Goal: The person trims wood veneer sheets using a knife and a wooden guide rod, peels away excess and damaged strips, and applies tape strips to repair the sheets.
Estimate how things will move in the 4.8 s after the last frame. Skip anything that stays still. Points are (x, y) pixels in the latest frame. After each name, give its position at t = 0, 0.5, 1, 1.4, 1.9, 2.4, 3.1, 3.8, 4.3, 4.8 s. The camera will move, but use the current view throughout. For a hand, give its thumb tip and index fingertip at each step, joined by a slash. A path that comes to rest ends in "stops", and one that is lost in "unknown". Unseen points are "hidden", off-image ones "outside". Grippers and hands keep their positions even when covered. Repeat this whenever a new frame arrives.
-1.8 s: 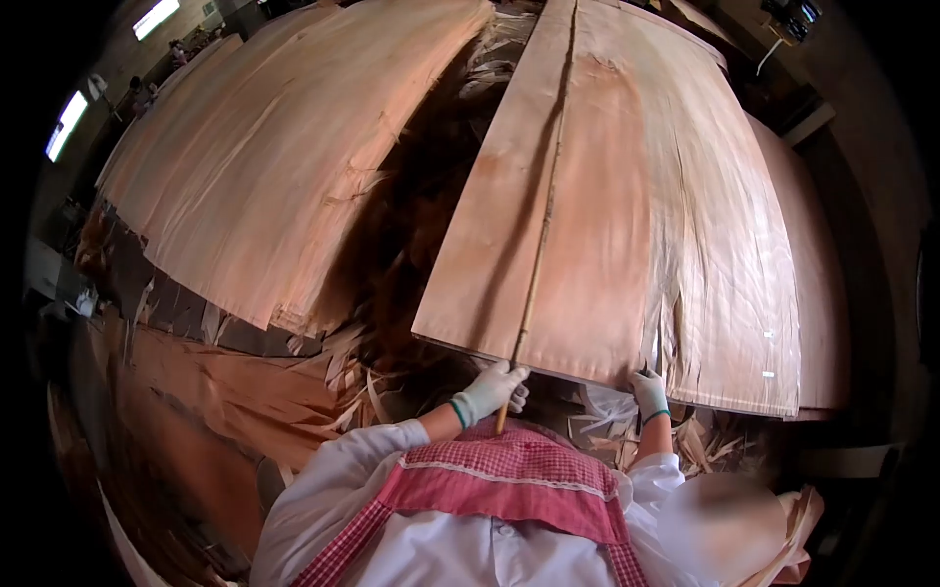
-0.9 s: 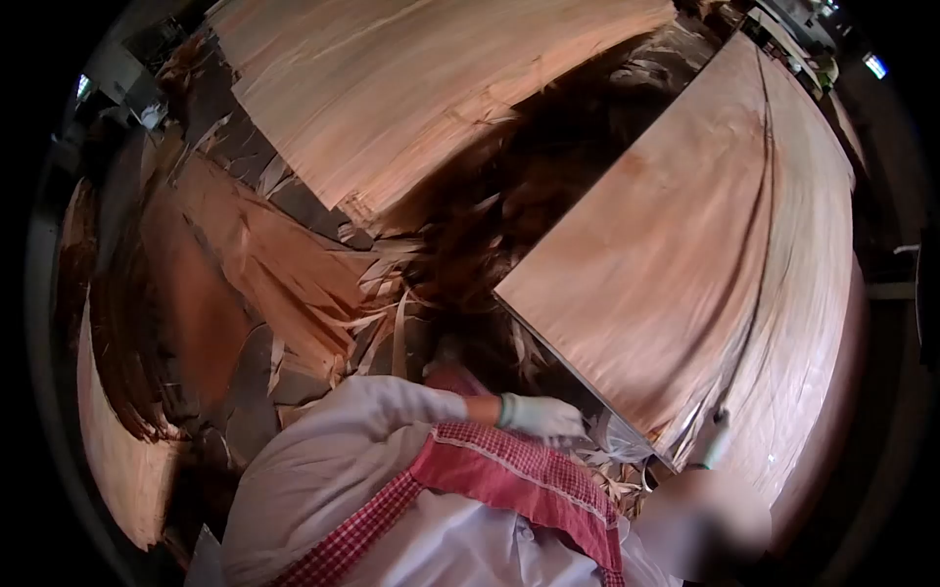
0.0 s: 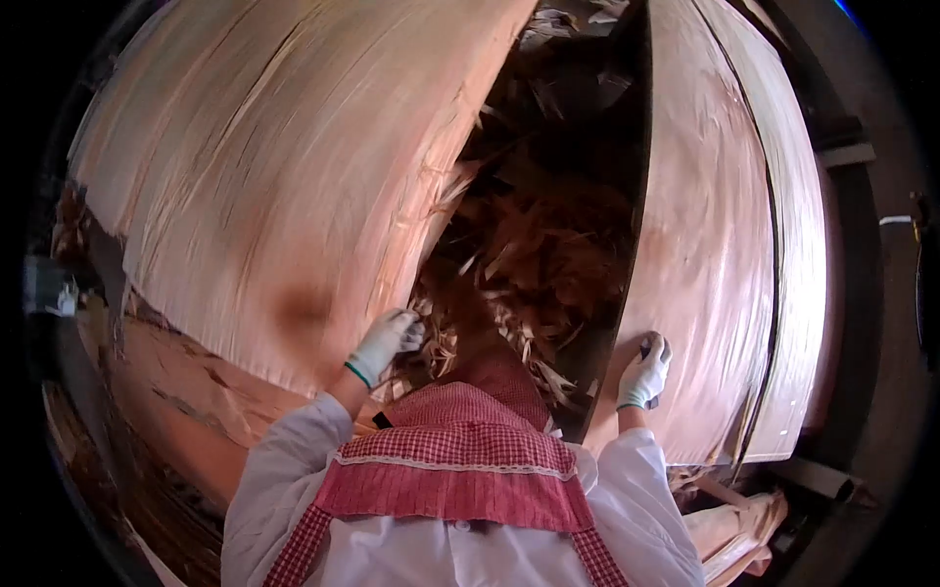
small dark knife: (648, 367) (652, 357) (660, 380) (662, 379) (670, 374) (712, 174) (710, 32) (751, 55) (705, 6) (702, 4)
reddish veneer sheet with a knot: (705, 220) (705, 220) (705, 220) (705, 220) (705, 220) (705, 220) (705, 220) (705, 220) (705, 220) outside
left hand: (408, 315)/(417, 320) (532, 217)/(532, 228) (611, 192)/(606, 199) (591, 197)/(585, 203) (542, 174)/(534, 180) (500, 113)/(498, 118) outside outside outside outside
right hand: (645, 353)/(657, 335) (648, 353)/(663, 333) (650, 353)/(663, 335) (655, 359)/(668, 344) (662, 356)/(674, 343) (711, 172)/(714, 169) (707, 28)/(707, 31) (748, 53)/(750, 56) (704, 4)/(706, 8) (701, 4)/(704, 6)

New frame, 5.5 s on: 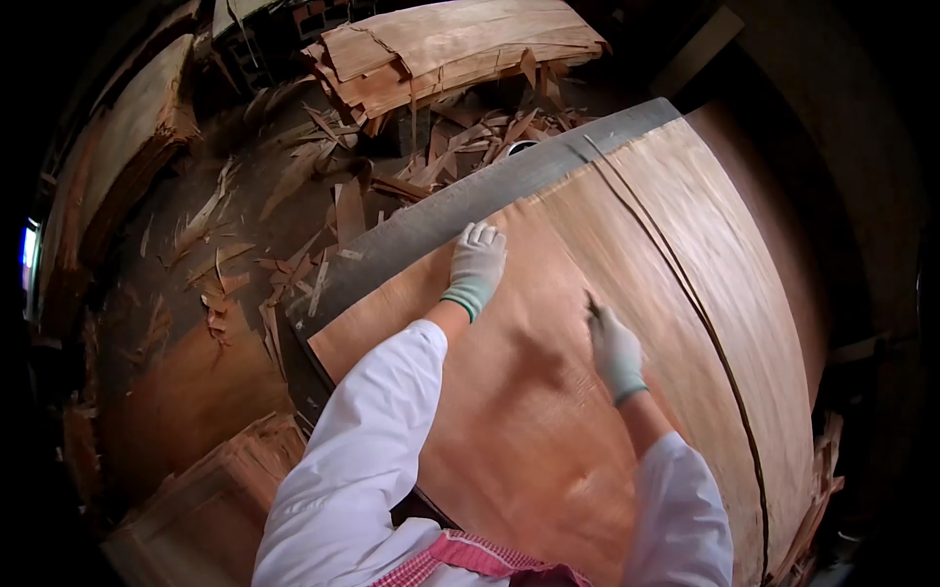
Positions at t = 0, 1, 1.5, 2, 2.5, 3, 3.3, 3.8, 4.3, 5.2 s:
small dark knife: (593, 308) (625, 400) (683, 480) (723, 546) (739, 576) (739, 578) outside outside outside (733, 536)
reddish veneer sheet with a knot: (521, 418) (509, 464) stops
left hand: (507, 253)/(499, 234) (605, 383)/(618, 359) (651, 454)/(663, 436) (711, 536)/(726, 524) (714, 540)/(722, 529) (736, 579)/(745, 571) (737, 585)/(744, 578) outside/(744, 584) outside (673, 564)/(676, 556)
right hand: (593, 320)/(598, 316) (627, 404)/(628, 403) (684, 486)/(682, 482) (721, 549)/(719, 549) (737, 576)/(737, 573) (739, 582)/(738, 579) outside outside outside/(757, 586) (732, 541)/(736, 534)

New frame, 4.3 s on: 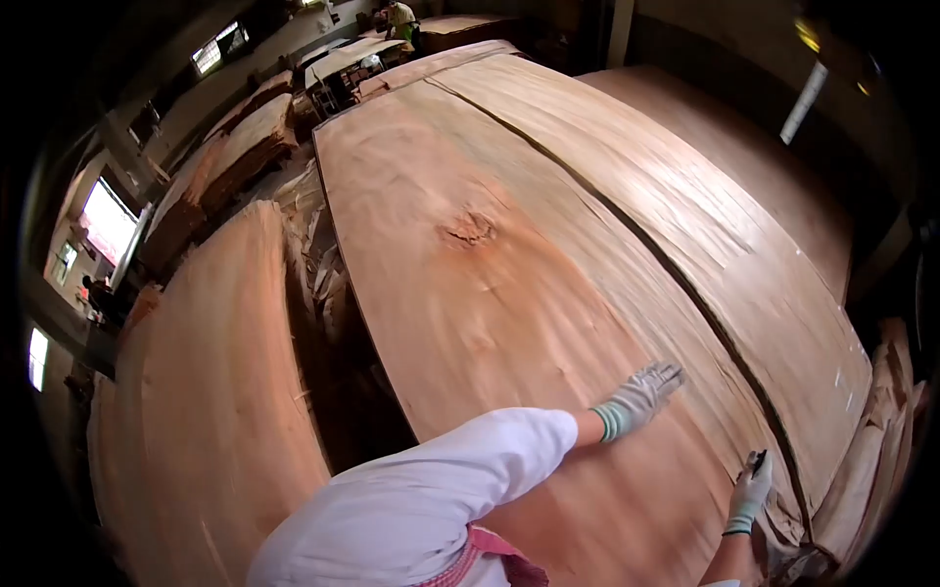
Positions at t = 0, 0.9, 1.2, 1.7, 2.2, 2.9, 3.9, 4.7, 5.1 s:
small dark knife: (755, 464) (488, 170) (487, 167) (464, 53) (549, 204) outside (654, 242) (455, 417) (380, 356)
long narrow veneer strip: hidden (477, 172) (487, 177) (479, 63) hidden outside stops
long white tape strip: hidden hidden hidden hidden hidden (772, 52) (730, 119) (481, 138) (291, 180)
left hand: (661, 394)/(674, 370) (409, 184)/(411, 176) (410, 180)/(410, 173) (410, 185)/(412, 177) (395, 180)/(397, 172) (485, 219)/(500, 206) (713, 109)/(722, 102) (533, 4)/(547, 0) (228, 59)/(226, 64)
right hand: (753, 462)/(761, 454) (486, 174)/(494, 171) (487, 162)/(494, 161) (461, 57)/(464, 55) unknown

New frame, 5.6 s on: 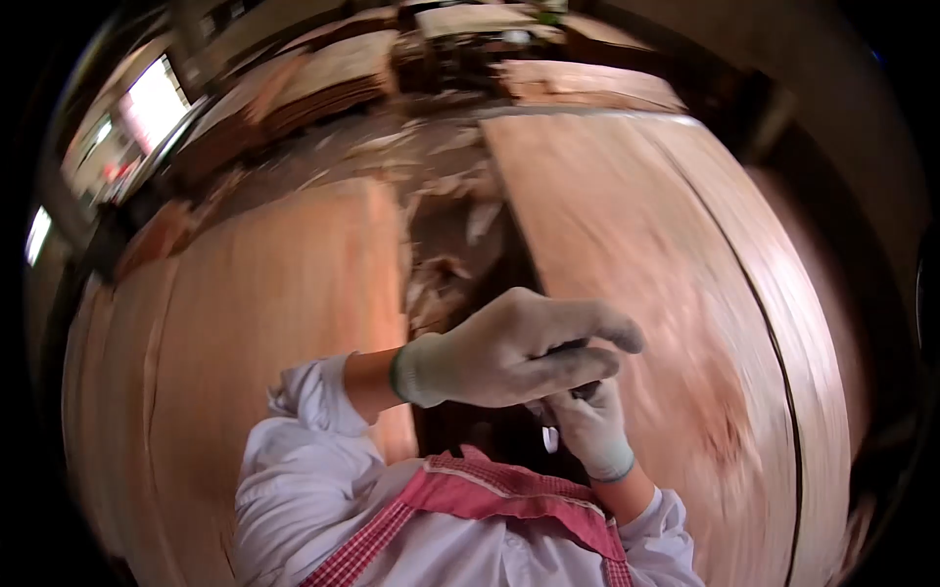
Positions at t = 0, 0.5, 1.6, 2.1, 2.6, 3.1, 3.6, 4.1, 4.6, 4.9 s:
small dark knife: (583, 389) (532, 167) (559, 142) (593, 156) (633, 202) (669, 247) (675, 284) (709, 409) (728, 464) (731, 467)
long white tape strip: (549, 429) (461, 155) (547, 114) (569, 123) (590, 159) (612, 203) (654, 223) (702, 356) (740, 441) (759, 439)
left hand: (611, 376)/(634, 335) (498, 135)/(500, 132) (565, 125)/(564, 124) (586, 136)/(591, 129) (620, 186)/(636, 187) (653, 225)/(666, 231) (655, 241)/(667, 247) (726, 373)/(723, 380) (763, 424)/(765, 420) (753, 430)/(762, 421)
right hand: (550, 394)/(544, 373) (516, 166)/(511, 165) (556, 136)/(554, 139) (590, 148)/(588, 153) (632, 196)/(633, 203) (670, 238)/(669, 255) (688, 274)/(696, 284) (717, 388)/(722, 404) (734, 449)/(729, 450) (735, 462)/(731, 466)

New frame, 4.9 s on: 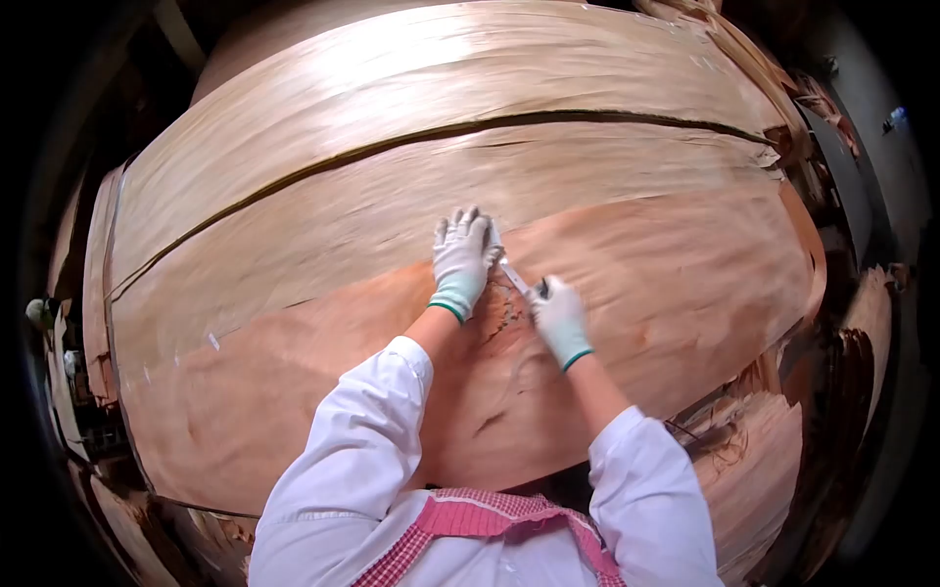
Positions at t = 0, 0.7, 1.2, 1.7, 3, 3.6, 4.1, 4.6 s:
small dark knife: (543, 291) (691, 208) (807, 285) (759, 217) (760, 189) (797, 211) (806, 215) (767, 178)
long white tape strip: (517, 282) (673, 207) (798, 275) (757, 241) (748, 185) (791, 200) (802, 211) (767, 180)
left hand: (494, 244)/(484, 219) (604, 228)/(601, 207) (794, 260)/(789, 256) (735, 190)/(732, 192) (731, 176)/(725, 154) (745, 193)/(745, 182) (773, 203)/(773, 198) (769, 185)/(769, 175)
right hand: (538, 284)/(542, 289) (681, 212)/(686, 216) (801, 278)/(800, 269) (752, 208)/(747, 207) (747, 183)/(749, 192) (796, 193)/(795, 196) (804, 208)/(801, 207) (766, 181)/(765, 183)

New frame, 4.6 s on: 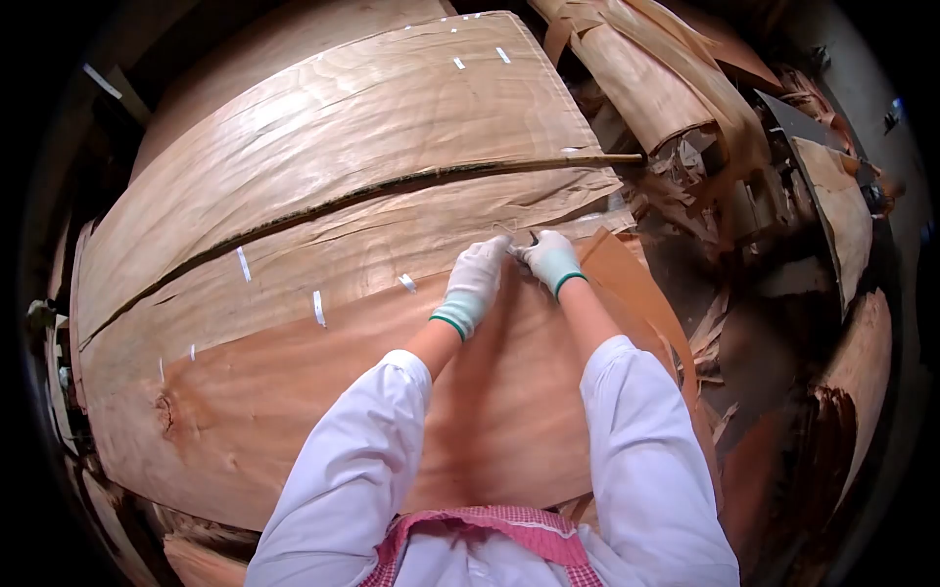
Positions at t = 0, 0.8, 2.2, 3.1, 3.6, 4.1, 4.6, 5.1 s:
small dark knife: (535, 242) (381, 277) (717, 449) (789, 263) (762, 172) (788, 160) hidden hidden
long narrow veneer strip: (668, 338) (668, 338) (662, 371) (650, 258) (650, 258) (650, 258) (650, 258) hidden
wide pale crumpled veneer piece: (705, 88) (705, 88) (705, 88) (705, 88) (702, 103) (723, 95) (787, 114) (754, 83)
left hand: (500, 266)/(507, 244) (364, 314)/(363, 286) (645, 417)/(651, 393) (749, 320)/(744, 308) (769, 235)/(763, 232) (751, 201)/(745, 201) (724, 107)/(713, 120) (727, 92)/(726, 97)
right hand: (520, 252)/(532, 251) (376, 276)/(387, 280) (717, 447)/(721, 439) (786, 259)/(784, 263) (760, 162)/(761, 165) (781, 155)/(782, 155) (854, 126)/(851, 121) (815, 125)/(810, 120)

